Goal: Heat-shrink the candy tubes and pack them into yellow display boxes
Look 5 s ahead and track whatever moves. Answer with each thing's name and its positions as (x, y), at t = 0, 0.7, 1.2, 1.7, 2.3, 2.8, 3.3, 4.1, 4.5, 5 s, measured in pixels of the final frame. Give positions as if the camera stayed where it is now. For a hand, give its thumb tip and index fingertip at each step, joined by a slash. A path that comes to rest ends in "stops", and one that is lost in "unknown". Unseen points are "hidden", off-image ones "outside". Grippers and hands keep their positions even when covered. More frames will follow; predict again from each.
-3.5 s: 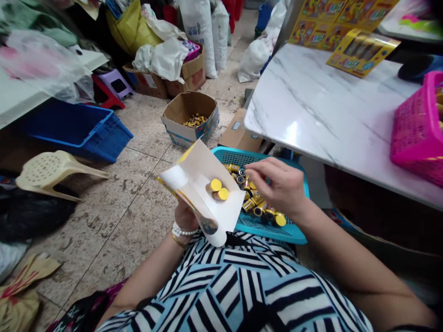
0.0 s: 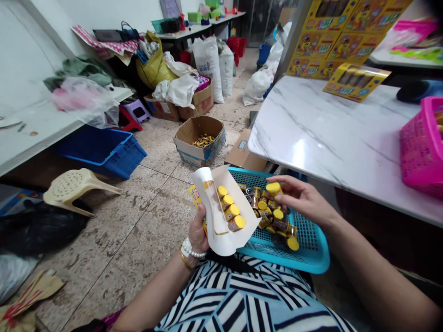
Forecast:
yellow display box: (223, 210) (224, 211) (221, 215) (217, 219) (226, 197) (224, 216) (223, 213) (226, 219) (227, 221) (221, 218)
yellow-capped candy tube: (237, 223) (238, 224) hidden hidden hidden (240, 228) (239, 234) (240, 231) (243, 233) (242, 228)
yellow-capped candy tube: (232, 212) (234, 212) hidden hidden hidden (236, 215) (236, 219) (237, 218) (240, 219) hidden
yellow-capped candy tube: (226, 202) (229, 202) hidden hidden hidden (230, 205) (231, 208) (232, 207) (237, 207) (234, 205)
yellow-capped candy tube: (221, 192) (224, 192) hidden hidden hidden (225, 193) (227, 196) (228, 196) (235, 195) (229, 193)
yellow-capped candy tube: (274, 190) (220, 182) (221, 184) (222, 186) (229, 186) (221, 183) (224, 186) (225, 184) (233, 185) (226, 183)
yellow-capped candy tube: hidden hidden hidden hidden hidden hidden (281, 207) (227, 234) (228, 237) (232, 236)
yellow-capped candy tube: hidden hidden hidden hidden hidden hidden hidden (271, 225) (256, 221) (232, 215)
right hand: (271, 201)/(266, 186) (234, 183)/(235, 182) (276, 243)/(281, 238) (229, 255)/(215, 216) (219, 245)/(203, 210) (288, 215)/(292, 212) (284, 211)/(277, 200) (280, 226)/(277, 229) (250, 227)/(249, 225) (234, 228)/(231, 218)

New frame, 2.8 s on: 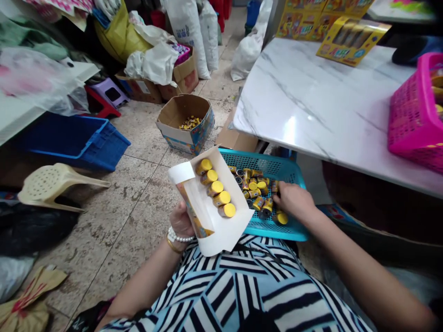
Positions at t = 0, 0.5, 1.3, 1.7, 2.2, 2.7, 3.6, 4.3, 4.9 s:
yellow-capped candy tube: (210, 176) (212, 180) (212, 179) (221, 178) (214, 177) (211, 174) (210, 174) (212, 174) (216, 175)
yellow-capped candy tube: (204, 166) (208, 169) (208, 167) (218, 167) (210, 166) (206, 163) (205, 164) (207, 165) (211, 164)
yellow-capped candy tube: hidden (269, 186) (213, 218) (215, 220) (219, 219) (222, 217) (220, 216) (222, 216) (224, 217)
yellow-capped candy tube: hidden hidden (260, 204) (243, 202) (218, 199) (223, 198) hidden (217, 203) (220, 203)
yellow-capped candy tube: hidden hidden hidden hidden hidden hidden hidden (255, 199) (261, 174)
left hand: (186, 201)/(202, 185) (178, 193)/(207, 176) (181, 199)/(203, 178) (193, 202)/(209, 185) (186, 199)/(203, 185) (181, 197)/(202, 179) (181, 199)/(202, 181) (184, 200)/(203, 181) (188, 199)/(209, 182)
right hand: (276, 193)/(281, 189) (272, 189)/(266, 179) (268, 205)/(265, 207) (235, 210)/(234, 207) (220, 212)/(217, 202) (236, 214)/(237, 214) (259, 209)/(252, 195) (258, 198)/(256, 199) (261, 185)/(255, 158)

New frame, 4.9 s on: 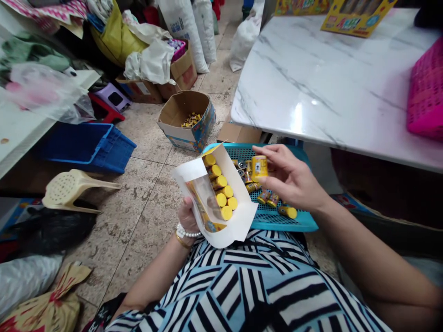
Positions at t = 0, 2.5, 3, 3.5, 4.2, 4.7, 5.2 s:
yellow display box: (215, 196) hidden hidden (215, 209) (217, 201) (216, 200) (214, 193)
yellow-capped candy tube: (232, 203) hidden hidden (230, 218) (229, 214) (230, 214) (231, 209)
yellow-capped candy tube: (228, 192) hidden hidden (229, 205) (228, 201) (229, 200) (229, 195)
yellow-capped candy tube: (215, 172) hidden hidden hidden (224, 175) (224, 175) (221, 171)
yellow-capped candy tube: (209, 160) hidden hidden hidden (220, 164) (221, 163) (218, 160)
yellow-capped candy tube: (226, 213) hidden hidden (219, 225) (219, 220) (219, 220) (220, 216)
yellow-capped candy tube: (220, 199) hidden hidden (218, 209) (218, 205) (218, 204) (218, 201)
yellow-capped candy tube: (260, 168) hidden hidden (217, 196) (216, 192) (215, 191) (213, 188)
yellow-capped candy tube: hidden (288, 204) (277, 200) (220, 179) (214, 178) (214, 177) (211, 175)
yellow-capped candy tube: hidden hidden hidden hidden (260, 178) (212, 165) (208, 162)
right hand: (260, 179)/(253, 151) (282, 193)/(284, 190) (274, 203)/(276, 202) (222, 186)/(222, 178) (262, 185)/(256, 175) (231, 171)/(233, 155) (272, 209)/(268, 207)

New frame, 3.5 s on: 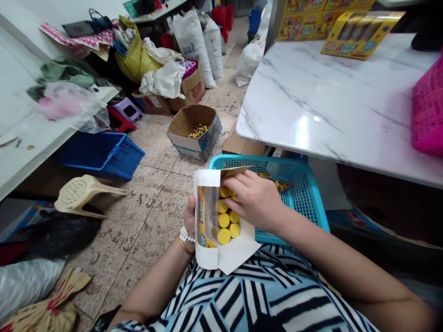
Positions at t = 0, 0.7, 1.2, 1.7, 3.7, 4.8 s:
yellow display box: (220, 219) (222, 212) (221, 211) (219, 203) (218, 211) (221, 213)
yellow-capped candy tube: (234, 230) (233, 226) (235, 225) (236, 221) stops
yellow-capped candy tube: (234, 217) (233, 212) (234, 211) (233, 206) stops
yellow-capped candy tube: (224, 236) (224, 232) (223, 231) (225, 227) (228, 229) (229, 228)
yellow-capped candy tube: (222, 207) (221, 202) (220, 202) (219, 198) (219, 202) (221, 202)
yellow-capped candy tube: (226, 191) (220, 189) (219, 188) (217, 186) (215, 190) (216, 190)
yellow-capped candy tube: hidden (265, 191) (218, 176) (214, 173) (211, 178) (213, 178)
yellow-capped candy tube: hidden hidden hidden hidden (263, 191) (216, 222)
left hand: (193, 196)/(223, 193) (195, 195)/(220, 192) (195, 193)/(219, 188) (191, 190)/(217, 184) (190, 201)/(212, 194) (191, 203)/(213, 192)
right hand: (228, 198)/(227, 190) (267, 198)/(260, 187) (236, 183)/(239, 167) (278, 222)/(273, 220) (265, 202)/(259, 181) (275, 190)/(270, 183)

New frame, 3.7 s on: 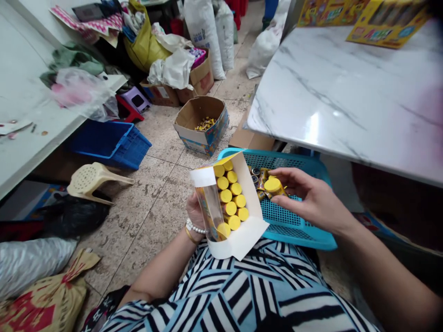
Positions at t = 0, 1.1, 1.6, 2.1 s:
yellow-capped candy tube: (273, 187) (222, 215) stops
yellow-capped candy tube: hidden (287, 184) (217, 202) (218, 202)
right hand: (275, 198)/(269, 176) (284, 187)/(279, 180) (237, 198)/(233, 187) (274, 199)/(270, 198)

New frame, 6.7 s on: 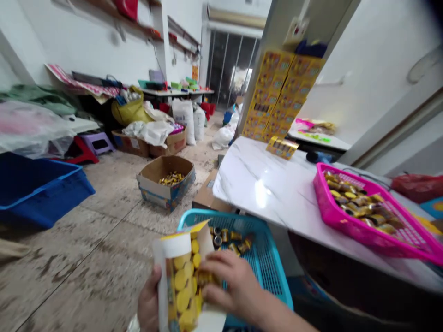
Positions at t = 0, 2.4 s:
yellow display box: (186, 279) (192, 289)
right hand: (210, 284)/(206, 266) (221, 250)/(221, 238)

